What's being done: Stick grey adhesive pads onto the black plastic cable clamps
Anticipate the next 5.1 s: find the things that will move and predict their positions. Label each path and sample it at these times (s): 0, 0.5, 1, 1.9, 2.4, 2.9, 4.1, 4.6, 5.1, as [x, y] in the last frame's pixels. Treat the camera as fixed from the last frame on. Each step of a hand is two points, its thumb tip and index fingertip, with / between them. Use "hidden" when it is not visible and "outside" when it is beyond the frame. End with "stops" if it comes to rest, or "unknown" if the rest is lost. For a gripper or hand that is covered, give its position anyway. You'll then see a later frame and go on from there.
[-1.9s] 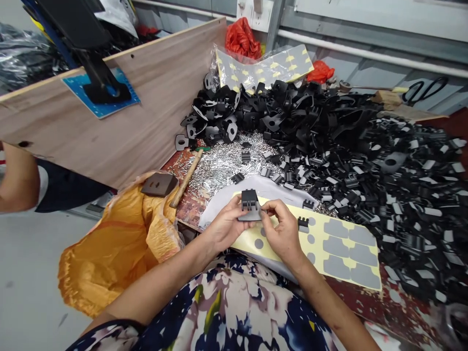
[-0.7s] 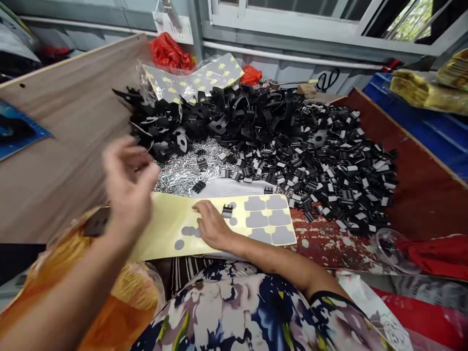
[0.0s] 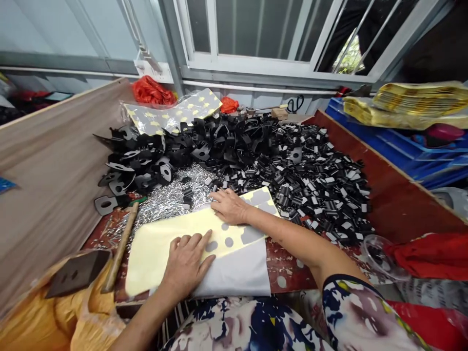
yellow adhesive pad backing sheet: [199, 237] [186, 274] [196, 285] [192, 279] [145, 257] [145, 264] stops
black plastic cable clamp: hidden hidden hidden [256, 168] [250, 186] [168, 253] [204, 234] [207, 239] [209, 240]
grey adhesive pad: [241, 280] [241, 280] [241, 280] [241, 280] [241, 280] [241, 280] [206, 254] [188, 260] [190, 259]
left hand: [211, 254]/[212, 236] [200, 267]/[201, 265] [198, 291]/[202, 287] [225, 269]/[236, 247] [204, 233]/[207, 218] [170, 250]/[165, 240] [205, 224]/[208, 214] [198, 226]/[210, 219] [205, 235]/[210, 220]
right hand: [217, 210]/[215, 208] [225, 174]/[224, 173] [225, 230]/[219, 232] [250, 169]/[249, 163] [257, 199]/[249, 192] [195, 238]/[191, 246] [233, 239]/[235, 234] [226, 235]/[227, 235] [225, 237]/[225, 236]

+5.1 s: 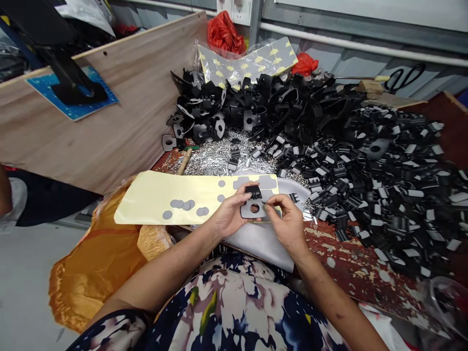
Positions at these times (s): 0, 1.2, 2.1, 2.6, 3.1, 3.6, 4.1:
black plastic cable clamp: [254, 202] [236, 203] hidden hidden hidden hidden hidden
black plastic cable clamp: [375, 149] [375, 149] [382, 147] [294, 181] [276, 190] [275, 194] [278, 204]
grey adhesive pad: [254, 210] [235, 214] hidden hidden hidden hidden hidden
grey adhesive pad: [272, 216] [272, 216] [272, 216] [272, 216] [272, 216] [291, 213] [278, 211]
left hand: [253, 196]/[257, 185] [250, 212]/[245, 194] unknown
right hand: [267, 206]/[268, 205] [271, 205]/[261, 202] [382, 149]/[383, 141] [311, 182]/[316, 172] [282, 218]/[274, 218] [304, 213]/[306, 206] [291, 207]/[293, 205]

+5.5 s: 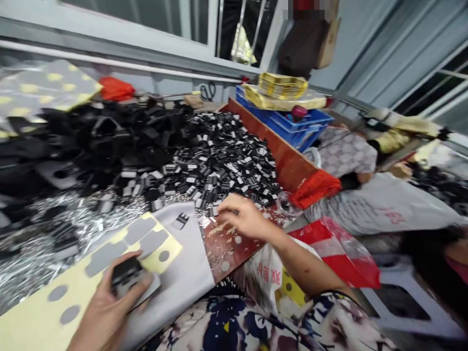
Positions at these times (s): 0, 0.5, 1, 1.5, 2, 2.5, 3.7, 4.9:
yellow adhesive pad backing sheet: [77, 292] [77, 292] outside outside outside stops
black plastic cable clamp: hidden hidden hidden [170, 157] [93, 258] [120, 250] [125, 271] [143, 271]
grey adhesive pad: [120, 276] [120, 276] [120, 276] [120, 276] [120, 276] [117, 296] [131, 278] hidden
left hand: [159, 276]/[141, 257] outside [161, 274]/[171, 248] [161, 284]/[169, 256] [100, 251]/[84, 233] [127, 247]/[114, 235] [96, 266]/[125, 244] [145, 280]/[140, 256]

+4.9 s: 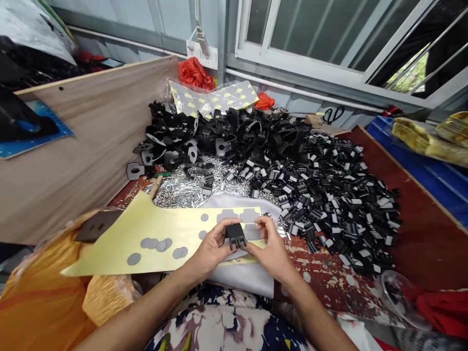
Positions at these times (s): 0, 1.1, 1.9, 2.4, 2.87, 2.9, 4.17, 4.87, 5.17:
black plastic cable clamp: hidden [228, 208] [204, 212] [226, 220] [227, 221] [227, 221] [163, 141] [144, 130] [144, 130]
black plastic cable clamp: hidden hidden hidden hidden hidden hidden hidden [284, 176] [257, 201]
grey adhesive pad: [227, 214] hidden [223, 229] [231, 229] [226, 229] [226, 229] [166, 142] [143, 129] [143, 129]
left hand: [241, 246]/[238, 225] [232, 207]/[223, 194] [209, 209]/[207, 197] [217, 206]/[226, 202] [216, 209]/[227, 204] [216, 209]/[227, 204] [165, 156]/[158, 144] [233, 216]/[231, 211] [255, 216]/[244, 195]
right hand: [244, 241]/[251, 226] [231, 218]/[235, 219] [242, 229]/[235, 233] [243, 224]/[243, 215] [238, 223]/[237, 216] [238, 223]/[237, 216] [253, 181]/[251, 179] [289, 174]/[294, 177] [266, 205]/[268, 204]

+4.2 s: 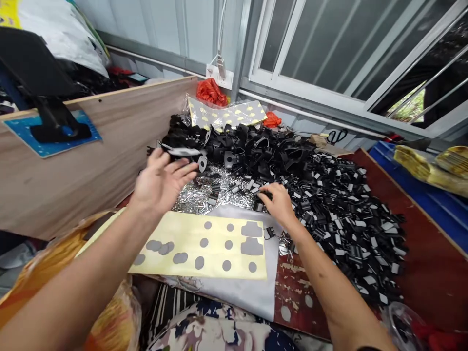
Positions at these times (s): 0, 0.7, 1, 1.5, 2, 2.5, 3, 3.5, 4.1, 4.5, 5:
black plastic cable clamp: [179, 151] [161, 139] stops
black plastic cable clamp: hidden [289, 193] [263, 216] [244, 220] [244, 219] [249, 238] [248, 241] [249, 241] [247, 241] [247, 250] hidden
grey adhesive pad: [181, 152] [160, 138] stops
grey adhesive pad: [252, 247] [252, 247] [252, 247] [252, 247] [228, 285] [254, 246] [249, 249] [249, 249] [248, 256] [247, 264] hidden
left hand: [183, 166]/[177, 154] [237, 228]/[236, 224] [260, 231]/[250, 208] [247, 223]/[248, 208] [251, 221]/[243, 208] [247, 223]/[253, 223] [245, 223]/[253, 224] [245, 225]/[252, 224] [255, 246]/[248, 228] [252, 258]/[251, 237] [203, 196]/[199, 182]
right hand: [259, 195]/[257, 193] [294, 191]/[299, 194] [271, 220]/[272, 220] [253, 243]/[249, 243] [243, 291]/[232, 289] [265, 244]/[266, 236] [262, 244]/[262, 238] [261, 245]/[262, 239] [257, 251]/[258, 237] [252, 251]/[255, 229] [257, 183]/[249, 177]

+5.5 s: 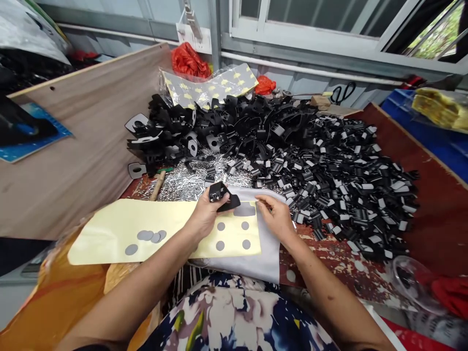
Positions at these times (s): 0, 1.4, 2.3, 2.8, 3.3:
yellow adhesive pad backing sheet: [167, 231] [167, 231] [167, 231] [167, 231] [178, 236]
black plastic cable clamp: [223, 196] [230, 215] [231, 217] [220, 231] [81, 314]
grey adhesive pad: [245, 209] [230, 225] [229, 231] [218, 247] hidden
left hand: [233, 194]/[225, 187] [223, 203]/[231, 197] [237, 223]/[230, 200] [226, 229]/[225, 214] [84, 303]/[89, 278]
right hand: [253, 205]/[248, 202] [243, 216]/[244, 209] [244, 220]/[243, 215] [232, 234]/[233, 217] [208, 256]/[207, 233]

